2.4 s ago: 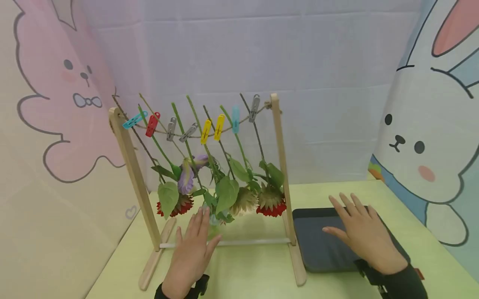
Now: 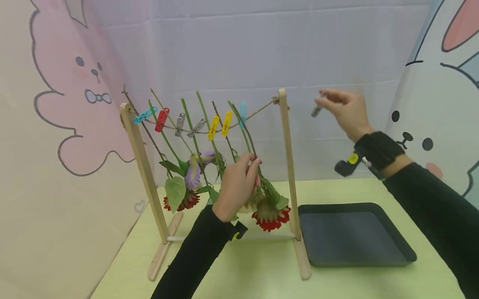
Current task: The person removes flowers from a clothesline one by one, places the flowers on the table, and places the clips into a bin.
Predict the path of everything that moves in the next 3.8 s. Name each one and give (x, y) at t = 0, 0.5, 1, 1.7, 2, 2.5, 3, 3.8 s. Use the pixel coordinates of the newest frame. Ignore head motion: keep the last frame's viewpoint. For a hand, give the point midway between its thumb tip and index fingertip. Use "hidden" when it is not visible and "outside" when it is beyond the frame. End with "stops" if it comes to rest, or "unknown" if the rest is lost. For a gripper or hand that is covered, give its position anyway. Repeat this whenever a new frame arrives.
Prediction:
gray clothespin: (318, 105) hidden hidden (347, 228) (348, 228) (350, 231) stops
red flower with brown stem: (260, 174) (234, 238) (219, 233) (221, 240) (222, 239) (221, 242) (215, 237) (230, 244)
left hand: (261, 163) (255, 238) (239, 239) (242, 243) (242, 243) (244, 242) (244, 239) (239, 222)
right hand: (313, 101) (339, 217) (346, 230) (347, 233) (346, 232) (348, 231) (340, 205) (328, 130)

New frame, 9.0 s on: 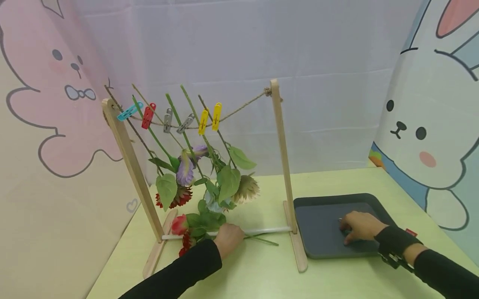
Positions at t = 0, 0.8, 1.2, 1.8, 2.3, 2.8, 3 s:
light blue clothespin: (347, 233) (358, 238) stops
left hand: (232, 239) (235, 236) (241, 233) (226, 152) (226, 138) (228, 138) unknown
right hand: (342, 239) (342, 231) (335, 184) (282, 79) (210, 105) (212, 110) unknown

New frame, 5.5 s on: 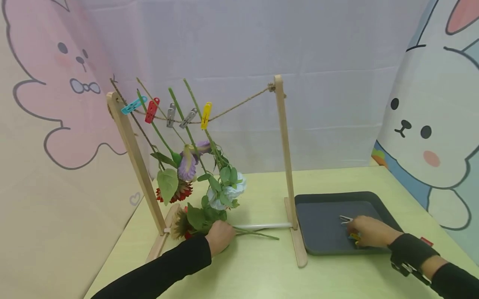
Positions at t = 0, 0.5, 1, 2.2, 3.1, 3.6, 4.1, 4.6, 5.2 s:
yellow clothespin: (206, 116) (206, 116) (206, 116) (206, 116) (206, 116) (206, 116) (207, 120) (209, 112) (217, 92)
pale blue flower with leafy stem: (219, 158) (219, 158) (219, 158) (219, 158) (219, 158) (219, 158) (219, 159) (215, 169) (215, 174)
left hand: (224, 235) (227, 234) (229, 237) (228, 230) (223, 195) (211, 138) (215, 142) (216, 152) (214, 161)
right hand: (352, 243) (353, 245) (352, 246) (344, 210) (267, 159) (210, 103) (204, 108) (210, 100) (223, 82)

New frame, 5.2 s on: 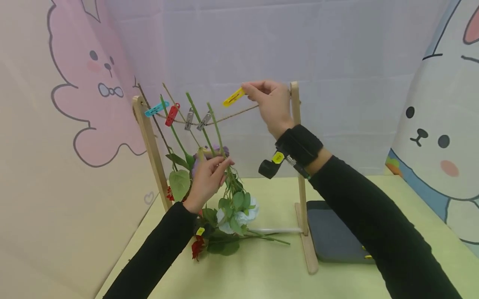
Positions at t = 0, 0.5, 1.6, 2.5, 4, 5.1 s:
yellow clothespin: (234, 97) (299, 146) hidden hidden (379, 228) (379, 228)
pale blue flower with leafy stem: (228, 177) (223, 197) (227, 248) (230, 251) (220, 257) (220, 257)
pale green flower with thick stem: (211, 148) (211, 148) (211, 148) (211, 148) (211, 148) (222, 167)
left hand: (229, 164) (238, 195) (242, 246) (243, 250) (242, 245) (209, 153)
right hand: (242, 87) (301, 144) (375, 229) (368, 232) (369, 211) (227, 90)

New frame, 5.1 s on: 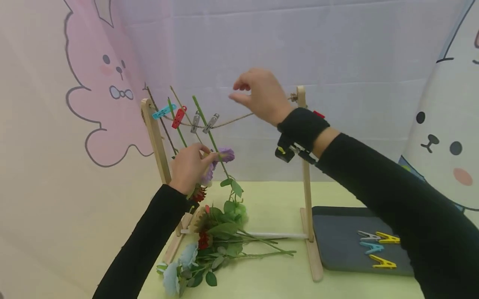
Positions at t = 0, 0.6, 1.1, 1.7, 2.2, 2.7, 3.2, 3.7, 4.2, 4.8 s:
gray clothespin: (211, 123) (210, 126) (210, 124) (212, 120) (226, 91) (368, 116) (368, 211) (388, 233) (407, 233) hidden
pale green flower with thick stem: (225, 170) (227, 171) (227, 172) (229, 173) (229, 170) (234, 168) (226, 227) (220, 230) stops
left hand: (214, 155) (219, 152) (219, 152) (221, 157) (225, 154) (242, 165) (243, 228) (233, 236) stops
right hand: (233, 94) (212, 123) (214, 117) (216, 113) (233, 93) (369, 122) (371, 208) (394, 235) (402, 238) (387, 242)

